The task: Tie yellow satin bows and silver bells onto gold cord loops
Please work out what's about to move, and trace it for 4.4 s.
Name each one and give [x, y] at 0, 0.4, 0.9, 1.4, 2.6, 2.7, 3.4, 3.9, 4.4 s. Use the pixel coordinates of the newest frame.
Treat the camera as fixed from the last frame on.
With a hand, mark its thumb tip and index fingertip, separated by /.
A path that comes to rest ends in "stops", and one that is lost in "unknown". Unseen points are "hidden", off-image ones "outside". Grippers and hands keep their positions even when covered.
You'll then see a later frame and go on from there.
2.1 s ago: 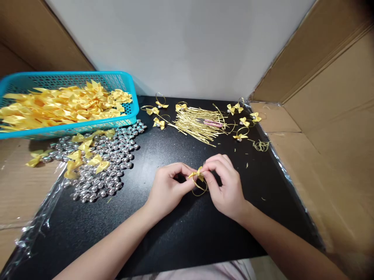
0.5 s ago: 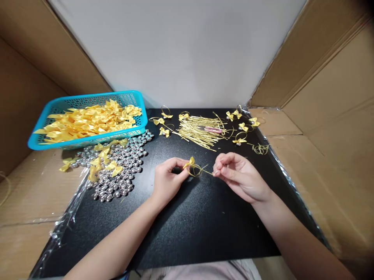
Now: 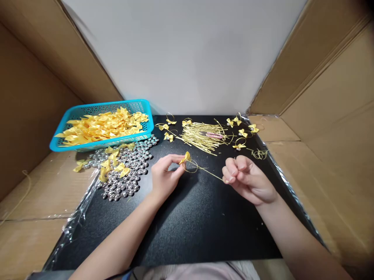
yellow satin bow with gold loop: [186, 158] [185, 156] [185, 157] [194, 165] stops
gold thread with needle: [212, 174] [205, 191] [191, 208] [203, 177] [200, 190] [198, 191] [197, 188] [196, 189] [193, 191]
left hand: [185, 162]/[185, 165] [183, 160]/[183, 162] [184, 158]/[183, 161] [194, 167]/[188, 170] [196, 171]/[191, 174] stops
right hand: [238, 177]/[244, 173] [234, 208]/[243, 199] [212, 248]/[214, 231] [212, 166]/[213, 166] [205, 182]/[205, 183] [204, 183]/[203, 184] [204, 186]/[203, 187] [204, 185]/[202, 188] [200, 190]/[199, 193]

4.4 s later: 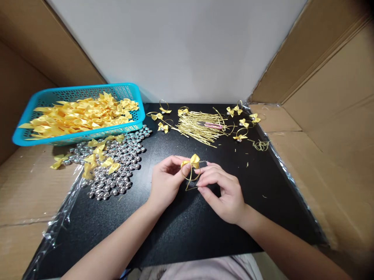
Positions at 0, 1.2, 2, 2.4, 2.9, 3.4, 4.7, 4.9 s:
gold thread with needle: [192, 188] [190, 189] [192, 184] [197, 184] [192, 186] [198, 184] [217, 190] [225, 192]
right hand: [200, 186]/[199, 191] [197, 188]/[197, 192] [203, 182]/[202, 186] [207, 176]/[209, 176] [202, 183]/[202, 186] [211, 177]/[213, 178] [276, 175]/[273, 174] [317, 200]/[306, 198]

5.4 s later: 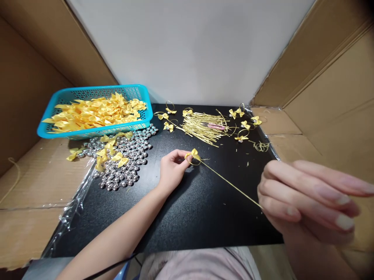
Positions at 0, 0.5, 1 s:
gold thread with needle: [233, 185] [201, 208] [197, 203]
left hand: [195, 156]/[191, 158] [190, 150]/[186, 153] [189, 149]/[185, 152]
right hand: [356, 212]/[321, 197] [249, 256]/[249, 239] [232, 269]/[235, 258]

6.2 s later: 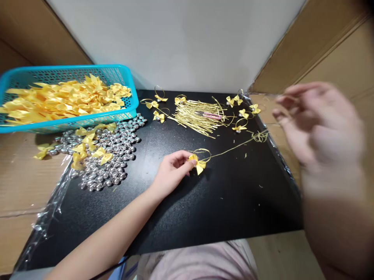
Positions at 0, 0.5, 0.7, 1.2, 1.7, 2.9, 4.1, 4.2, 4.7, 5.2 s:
yellow satin bow with gold loop: [198, 163] [202, 170] [201, 171] [200, 172] [202, 176] [187, 155] [200, 161] [200, 161] [200, 158] [201, 161]
gold thread with needle: [238, 146] [216, 156] [224, 143] [224, 144] [224, 144] [229, 156] [210, 162] [210, 164] [204, 175] [203, 175]
left hand: [199, 162]/[196, 164] [201, 172]/[196, 172] [201, 173]/[196, 174] [202, 174]/[203, 167] [201, 177]/[201, 179] [187, 157]/[184, 157] [201, 165]/[196, 162] [202, 167]/[196, 162] [199, 164]/[195, 162] [197, 160]/[195, 162]
right hand: [294, 98]/[288, 98] [218, 151]/[214, 152] [207, 172]/[204, 170] [205, 169]/[204, 174] [209, 175]/[210, 180] [288, 160]/[282, 163] [216, 165]/[210, 174] [211, 168]/[205, 176] [205, 170]/[197, 172] [203, 168]/[198, 175]

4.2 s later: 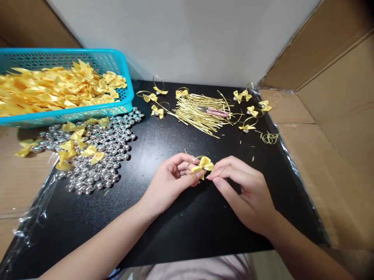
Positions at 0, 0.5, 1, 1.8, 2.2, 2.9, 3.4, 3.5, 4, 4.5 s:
gold thread with needle: [215, 172] [207, 183] [206, 183] [218, 168] stops
left hand: [205, 173]/[199, 166] [202, 170]/[197, 167] [199, 165]/[197, 165] [202, 174]/[201, 171] [201, 174]/[201, 173] [204, 176]/[204, 170] [202, 174]/[201, 170] [202, 174]/[201, 171] [202, 176]/[203, 173] [204, 180]/[204, 174]
right hand: [217, 177]/[209, 186] [208, 176]/[199, 178] [206, 174]/[201, 182] [212, 178]/[216, 195] [214, 179]/[221, 196] [210, 179]/[220, 196] [213, 179]/[222, 196] [213, 179]/[221, 196] [213, 178]/[220, 195] [211, 179]/[218, 196]

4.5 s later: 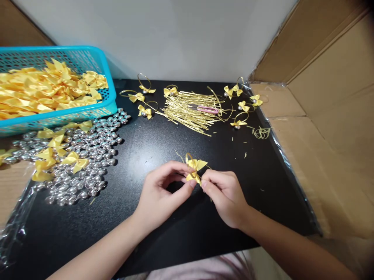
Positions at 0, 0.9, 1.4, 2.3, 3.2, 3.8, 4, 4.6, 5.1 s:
gold thread with needle: [209, 168] [210, 168] [205, 167] [205, 167] [204, 168] [205, 169] [204, 194] stops
left hand: [194, 182]/[194, 175] [191, 172]/[191, 176] [194, 180]/[192, 176] [192, 177]/[192, 177] stops
right hand: [202, 180]/[209, 197] [202, 180]/[210, 198] [202, 182]/[209, 198] [202, 182]/[210, 198] [195, 183]/[198, 197] [194, 184]/[197, 198] [194, 183]/[199, 197] [196, 180]/[198, 192] [199, 181]/[203, 194]

